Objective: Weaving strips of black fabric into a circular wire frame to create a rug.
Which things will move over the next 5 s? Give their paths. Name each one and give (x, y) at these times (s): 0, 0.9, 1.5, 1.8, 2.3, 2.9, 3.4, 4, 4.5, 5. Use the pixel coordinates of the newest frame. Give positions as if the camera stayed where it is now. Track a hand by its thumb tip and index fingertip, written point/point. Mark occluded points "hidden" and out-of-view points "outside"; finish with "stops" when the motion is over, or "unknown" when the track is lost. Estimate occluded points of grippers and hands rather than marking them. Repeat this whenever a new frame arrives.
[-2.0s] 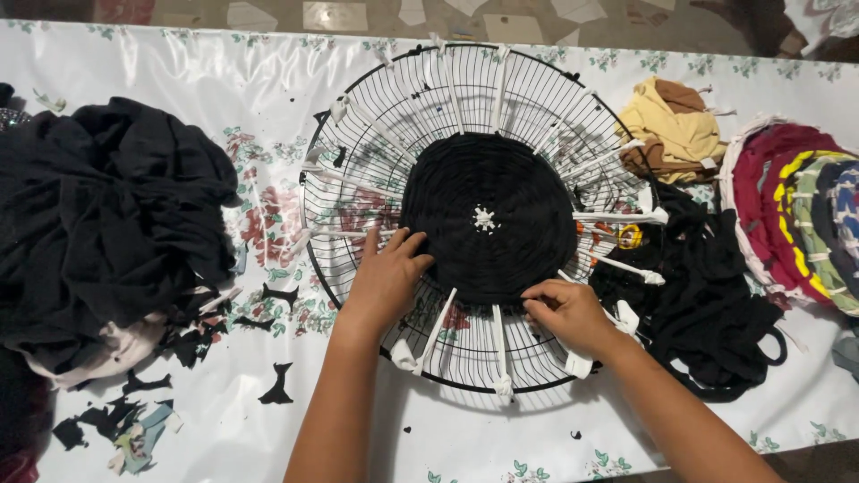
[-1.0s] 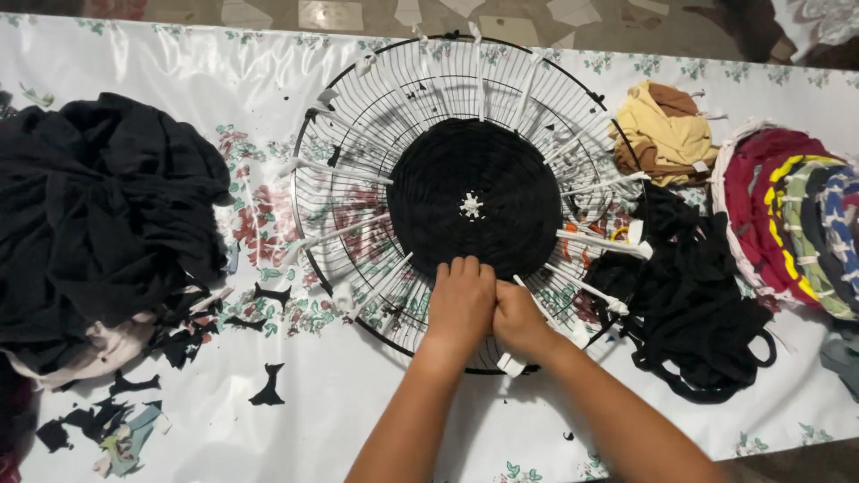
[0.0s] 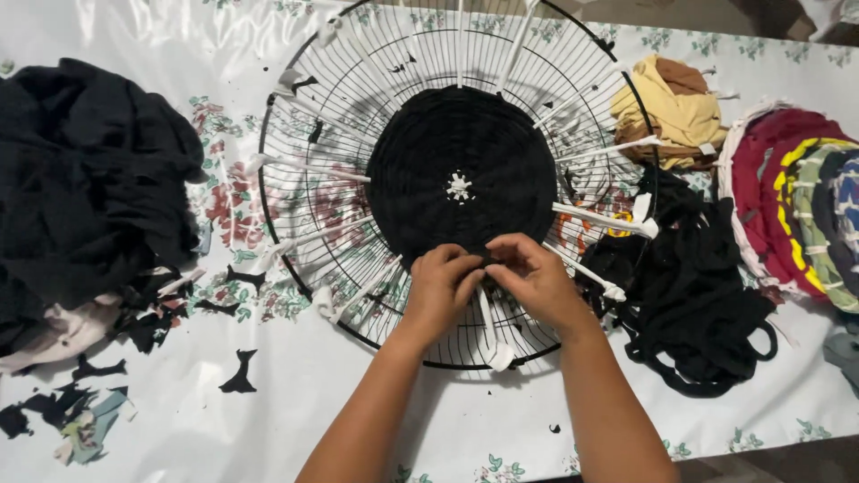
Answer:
right hand: (492, 269)/(491, 250) (490, 265)/(484, 247) (489, 267)/(480, 257) (481, 269)/(475, 256) (483, 271)/(480, 265) (486, 268)/(486, 267) (493, 274)/(492, 271) (491, 268)/(492, 265) (667, 238)/(668, 244) (653, 236)/(662, 248)

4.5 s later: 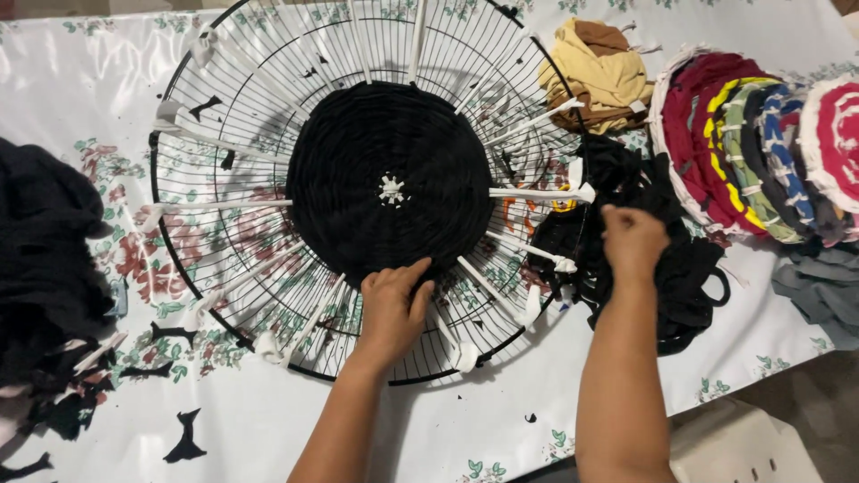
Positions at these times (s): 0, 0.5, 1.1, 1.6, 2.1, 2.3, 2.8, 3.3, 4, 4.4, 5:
long black fabric strip: hidden (601, 201) (462, 272) (453, 263) (445, 255) (445, 269) (417, 261) stops
left hand: (429, 284)/(427, 260) (430, 287)/(423, 261) (394, 259)/(413, 257) (385, 252)/(411, 261) (412, 263)/(419, 270) (436, 288)/(430, 285) (411, 265)/(411, 259) (408, 266)/(415, 260) (409, 267)/(415, 261) (408, 265)/(413, 260) (416, 273)/(419, 267)
right hand: (612, 204)/(615, 209) (600, 203)/(610, 213) (426, 288)/(422, 276) (513, 250)/(515, 251) (457, 236)/(459, 214) (428, 259)/(426, 242) (426, 266)/(423, 264) (426, 262)/(422, 254) (431, 256)/(424, 252) (431, 253)/(432, 246) (429, 265)/(424, 263)

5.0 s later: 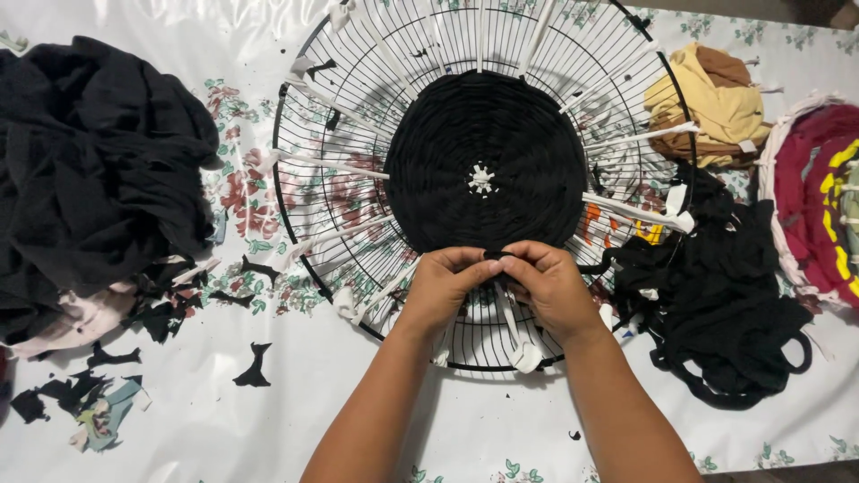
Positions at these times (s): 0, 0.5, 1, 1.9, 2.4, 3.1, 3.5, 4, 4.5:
left hand: (495, 265)/(496, 260) (493, 264)/(496, 263) (487, 266)/(493, 262) (483, 256)/(488, 250) (482, 262)/(486, 252) (490, 266)/(493, 259) (486, 259)/(490, 254) (469, 245)/(476, 249) (459, 239)/(465, 241)

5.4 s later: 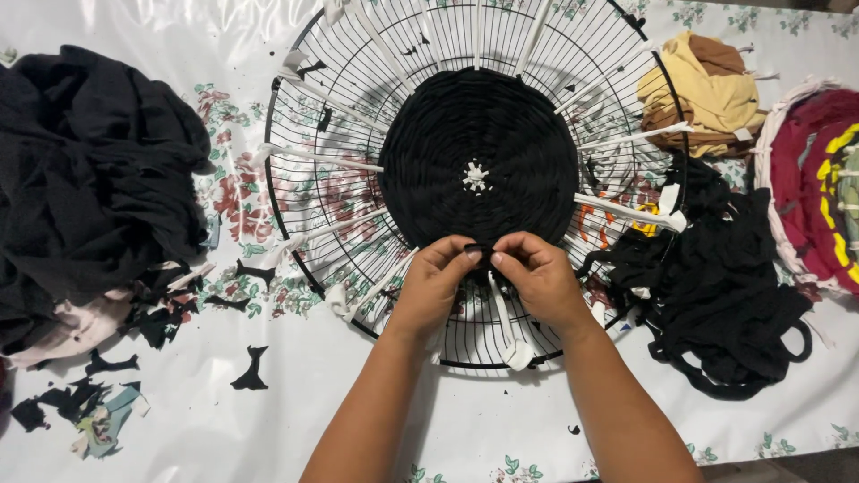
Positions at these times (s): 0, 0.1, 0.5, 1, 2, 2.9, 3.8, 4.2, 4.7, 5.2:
long black fabric strip: (485, 251) (485, 253) (475, 248) (484, 253) (466, 247) (479, 232) (492, 221) (470, 219) (451, 218) (507, 207)
left hand: (476, 255)/(480, 250) (477, 260)/(486, 257) (485, 267)/(443, 200) (509, 290)/(463, 205) (484, 267)/(450, 189) (449, 244)/(407, 184) (486, 261)/(442, 177) (445, 262)/(430, 187) (460, 246)/(447, 173) (423, 249)/(410, 173)
right hand: (495, 259)/(493, 254) (496, 258)/(493, 253) (487, 263)/(495, 252) (516, 252)/(514, 255) (469, 241)/(483, 257) (526, 209)/(535, 220) (530, 182)/(548, 195) (507, 174)/(519, 189) (471, 211)/(479, 227) (627, 146)/(628, 173)

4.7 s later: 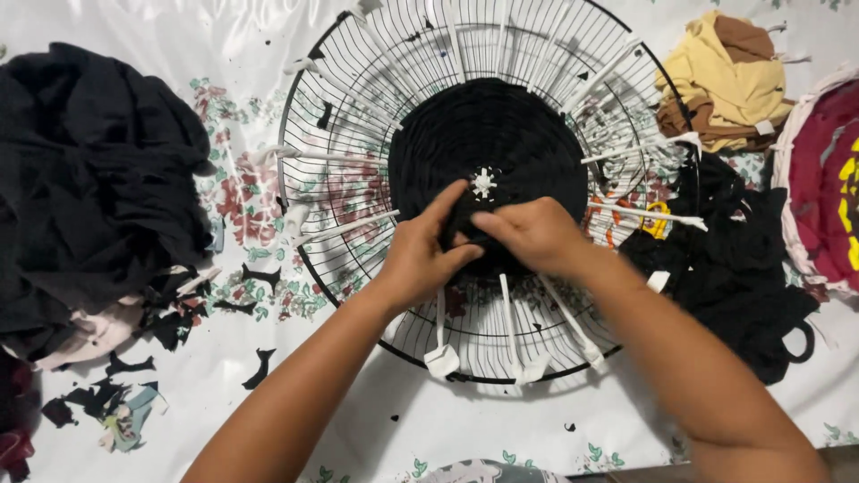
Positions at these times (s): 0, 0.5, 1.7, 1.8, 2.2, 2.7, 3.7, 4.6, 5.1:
long black fabric strip: (464, 224) (522, 212) (459, 206) (465, 211) (463, 200) (458, 203) (493, 221) (491, 186) (506, 211)
left hand: (473, 255)/(460, 179) (436, 256)/(422, 178) (458, 222)/(463, 205) (459, 226)/(462, 205) (464, 215)/(452, 178) (438, 161)/(444, 168) (481, 214)/(467, 203) (464, 149)/(458, 166) (490, 197)/(472, 165)
right hand: (485, 216)/(492, 231) (651, 148)/(650, 177) (472, 212)/(472, 206) (471, 215)/(474, 208) (475, 208)/(475, 198) (477, 217)/(474, 207) (514, 229)/(507, 219) (520, 242)/(515, 232) (513, 236)/(524, 226)

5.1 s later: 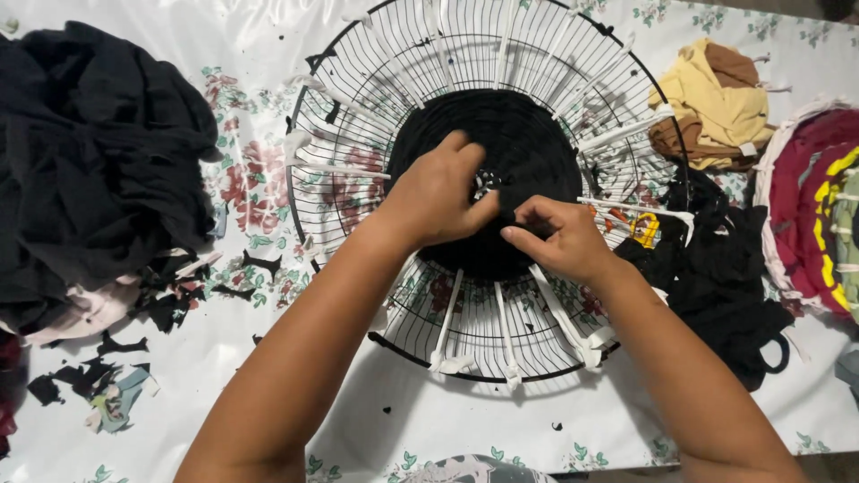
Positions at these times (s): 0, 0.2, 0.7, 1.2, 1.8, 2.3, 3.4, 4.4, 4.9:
long black fabric strip: (505, 212) (504, 218) (466, 197) (495, 209) (495, 224) (488, 175) (493, 214) (425, 185) (468, 224)
left hand: (491, 197)/(475, 166) (501, 226)/(514, 207) (406, 118)/(407, 128) (483, 189)/(477, 185) (461, 231)/(485, 206) (462, 120)/(495, 125) (484, 216)/(479, 209) (415, 100)/(422, 104) (460, 221)/(460, 215)
right hand: (510, 236)/(521, 227) (505, 235)/(513, 224) (510, 249)/(519, 237) (503, 242)/(514, 232) (512, 247)/(525, 233) (504, 244)/(518, 235) (494, 232)/(508, 219) (468, 259)/(475, 247) (481, 236)/(487, 225)

